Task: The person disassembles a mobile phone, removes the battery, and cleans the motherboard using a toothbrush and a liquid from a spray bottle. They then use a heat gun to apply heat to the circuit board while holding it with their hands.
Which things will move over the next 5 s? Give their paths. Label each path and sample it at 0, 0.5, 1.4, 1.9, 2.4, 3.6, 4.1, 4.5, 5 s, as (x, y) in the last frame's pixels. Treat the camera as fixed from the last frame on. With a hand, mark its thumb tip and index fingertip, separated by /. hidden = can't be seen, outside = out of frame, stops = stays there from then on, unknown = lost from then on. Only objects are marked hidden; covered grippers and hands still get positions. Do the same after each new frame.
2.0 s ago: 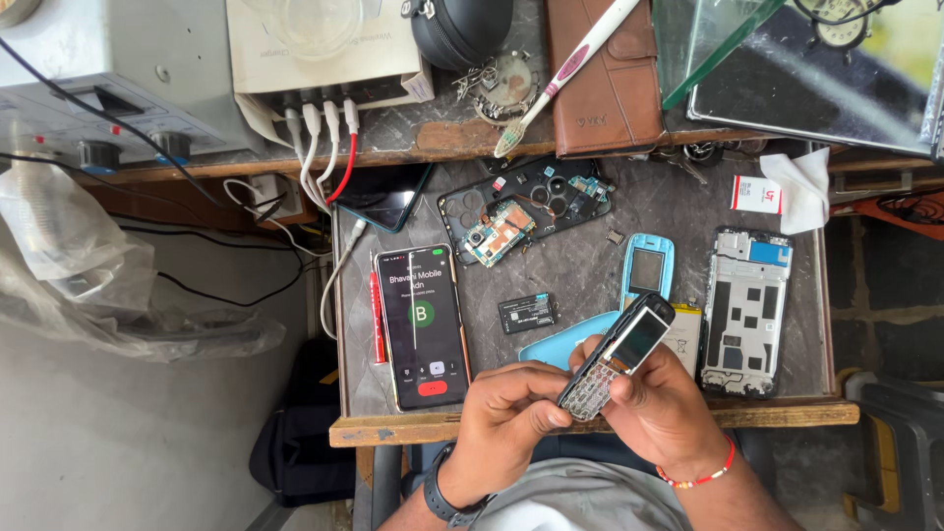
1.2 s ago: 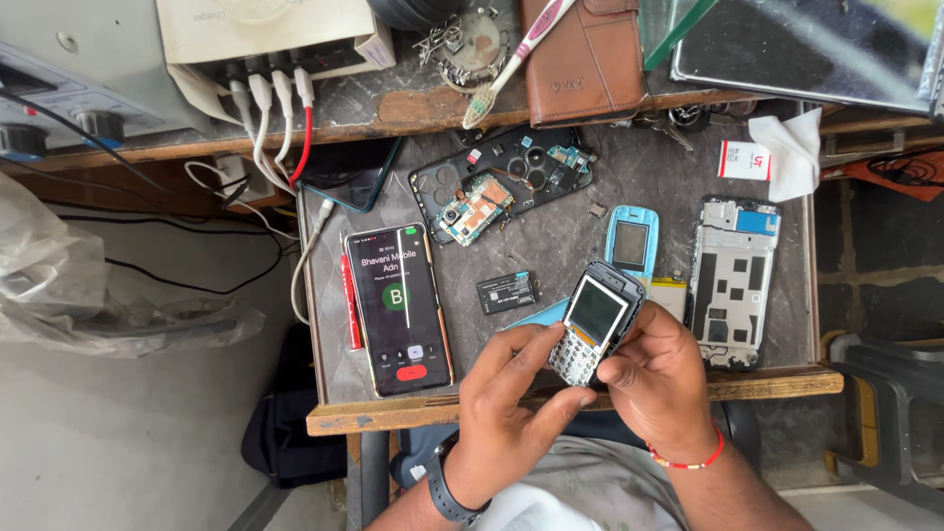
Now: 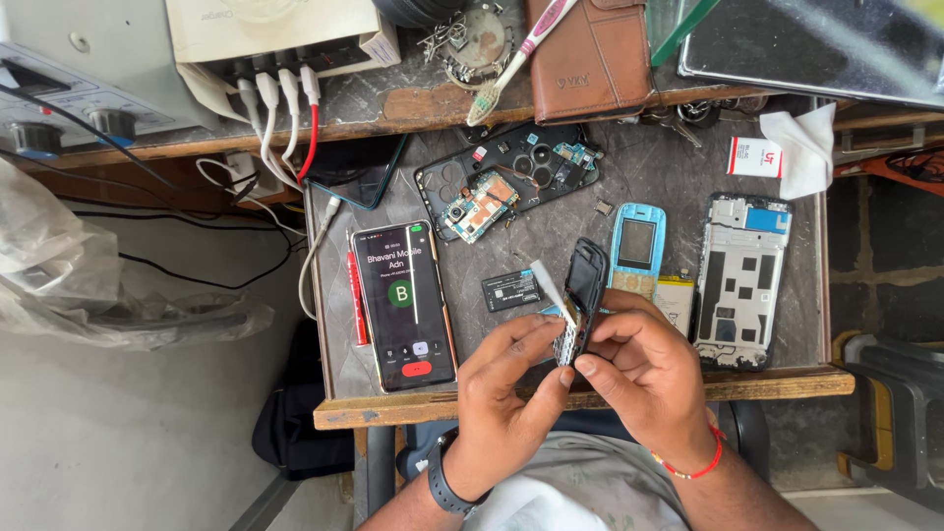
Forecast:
black keypad phone body: (578, 302) (563, 305) (556, 298) (553, 300) (558, 301) (569, 321) (587, 325) (600, 314) (605, 300)
left hand: (566, 373)/(558, 326) (550, 368)/(555, 325) (555, 372)/(546, 314) (549, 361)/(543, 310) (547, 364)/(549, 318) (531, 381)/(550, 339) (544, 378)/(562, 344) (569, 373)/(564, 335) (586, 375)/(575, 319)
right hand: (586, 358)/(593, 335) (563, 370)/(568, 339) (563, 361)/(572, 345) (556, 362)/(564, 347) (555, 363)/(563, 347) (578, 359)/(572, 309) (579, 353)/(567, 317) (593, 343)/(581, 307) (598, 351)/(576, 322)

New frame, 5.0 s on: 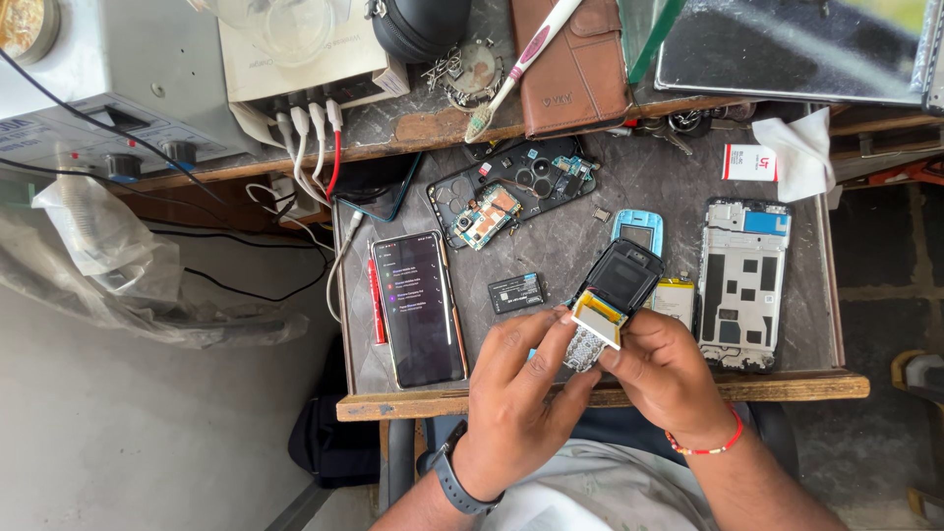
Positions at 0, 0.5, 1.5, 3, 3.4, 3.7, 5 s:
black keypad phone body: (609, 304) (613, 311) (610, 321) (607, 307) (631, 295) (615, 315) hidden
left hand: (588, 373)/(572, 316) (570, 375)/(576, 332) (569, 384)/(569, 360) outside/(744, 530) outside (556, 346)/(544, 306) unknown
right hand: (608, 355)/(587, 327) (630, 352)/(597, 330) (613, 359)/(591, 349) (639, 322)/(596, 292) (663, 318)/(615, 283) (650, 353)/(593, 295) outside

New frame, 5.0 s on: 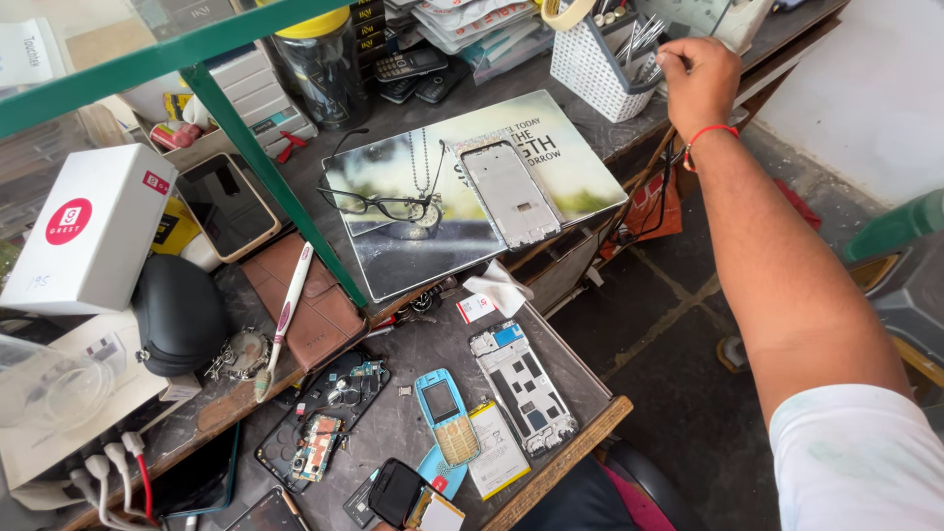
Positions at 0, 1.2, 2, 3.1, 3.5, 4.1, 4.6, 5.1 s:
black keypad phone body: hidden (451, 498) (468, 429) (468, 452) (461, 452) (454, 453) (457, 441) (453, 449)
thin metal pry tool: hidden (420, 475) outside outside outside outside outside outside
right hand: (660, 59)/(662, 54) (440, 477)/(410, 472) (481, 398)/(448, 411) (495, 429)/(450, 425) (481, 415)/(438, 424) (473, 415)/(429, 424) (473, 404)/(431, 417) (464, 409)/(424, 428)

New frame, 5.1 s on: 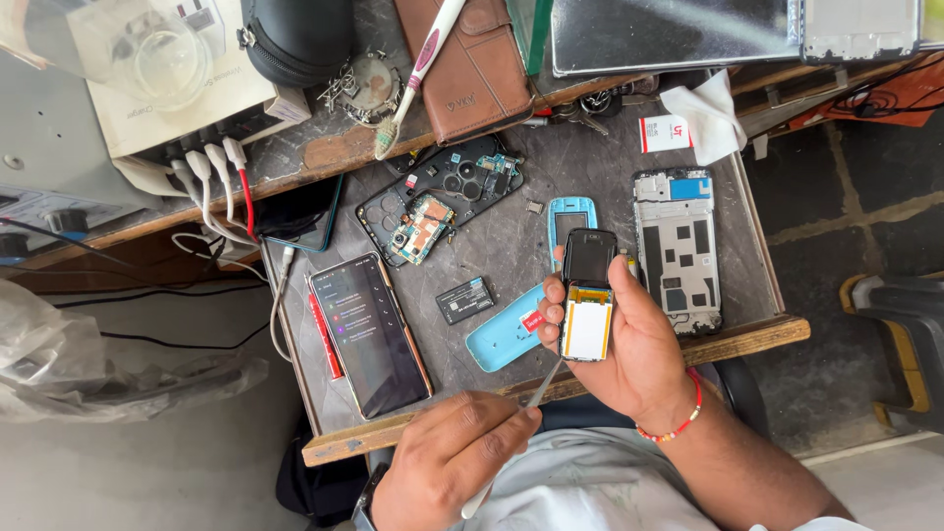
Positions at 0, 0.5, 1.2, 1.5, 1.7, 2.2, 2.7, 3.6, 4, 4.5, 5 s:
black keypad phone body: (588, 295) (572, 300) (591, 290) (595, 288) (600, 290) (609, 296) (616, 291) (636, 294) (639, 306) (630, 298) (632, 303)
thin metal pry tool: (516, 432) (532, 421) (537, 434) (539, 434) (532, 431) (554, 428) (529, 422) (532, 417) (534, 414) (517, 402) (516, 416)
left hand: (516, 454)/(531, 411) (522, 453)/(542, 402) (542, 440)/(553, 406) (551, 443)/(550, 410) (541, 446)/(545, 408) (553, 456)/(559, 428) (524, 438)/(542, 401) (527, 429)/(536, 397) (531, 425)/(540, 391) (512, 413)/(534, 390) (521, 425)/(527, 396)
right hand: (623, 256)/(561, 255) (605, 267)/(540, 267) (626, 250)/(562, 250) (628, 251)/(564, 249) (633, 253)/(571, 248) (644, 261)/(586, 256) (655, 259)/(601, 247) (696, 279)/(627, 248) (703, 299)/(626, 264) (675, 268)/(611, 257) (689, 282)/(614, 261)

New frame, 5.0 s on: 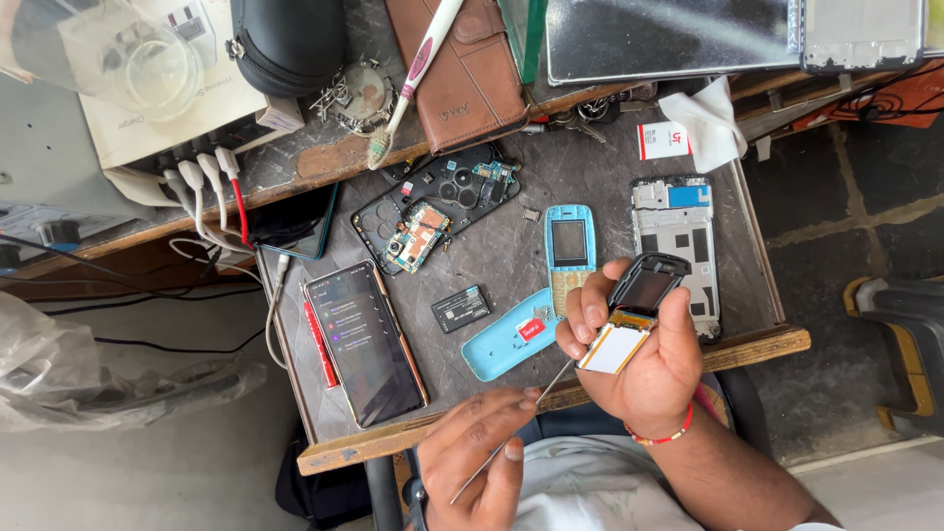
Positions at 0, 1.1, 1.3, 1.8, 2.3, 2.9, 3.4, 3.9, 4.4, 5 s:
black keypad phone body: (631, 314) (627, 318) (626, 319) (622, 314) (618, 310) (616, 317) (601, 317) (598, 311) (601, 308) (586, 346)
thin metal pry tool: (513, 429) (527, 436) (530, 438) (509, 427) (502, 418) (501, 428) (490, 421) (494, 419) (494, 395) (475, 434)
left hand: (519, 438)/(525, 408) (526, 443)/(536, 408) (526, 445)/(537, 411) (509, 434)/(524, 407) (500, 424)/(522, 402) (503, 437)/(519, 409) (489, 426)/(511, 405) (491, 422)/(511, 400) (490, 400)/(516, 380) (494, 419)/(488, 410)
right hand: (689, 294)/(613, 272) (685, 307)/(603, 278) (683, 303)/(602, 275) (676, 286)/(597, 272) (657, 273)/(591, 272) (665, 283)/(585, 279) (638, 276)/(565, 282) (638, 273)/(566, 272) (651, 269)/(571, 257) (638, 302)/(545, 308)

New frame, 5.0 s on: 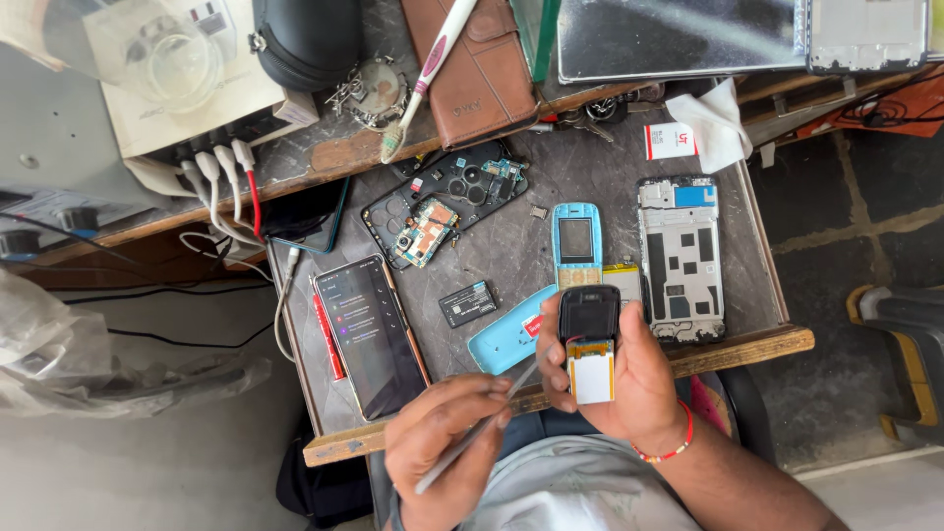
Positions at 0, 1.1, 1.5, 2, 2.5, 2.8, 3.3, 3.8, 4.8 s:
black keypad phone body: (590, 344) (588, 357) (584, 359) (587, 358) (587, 343) (587, 341) (593, 329) (601, 302) (572, 317)
thin metal pry tool: (479, 426) (510, 431) (509, 420) (471, 344) (459, 354) (533, 420) (579, 428) (643, 417) (540, 327)
left hand: (499, 413)/(493, 404) (535, 384)/(516, 387) (533, 379)/(513, 385) (480, 339)/(483, 340) (476, 350)/(470, 350) (564, 396)/(547, 400) (607, 396)/(586, 400) (647, 408)/(666, 385) (601, 354)/(560, 279)
right hand: (643, 301)/(551, 305) (644, 338)/(556, 315) (638, 341)/(554, 319) (622, 306)/(544, 330) (636, 303)/(537, 294) (654, 329)/(558, 282) (655, 344)/(571, 274) (659, 324)/(613, 241) (622, 345)/(556, 309)

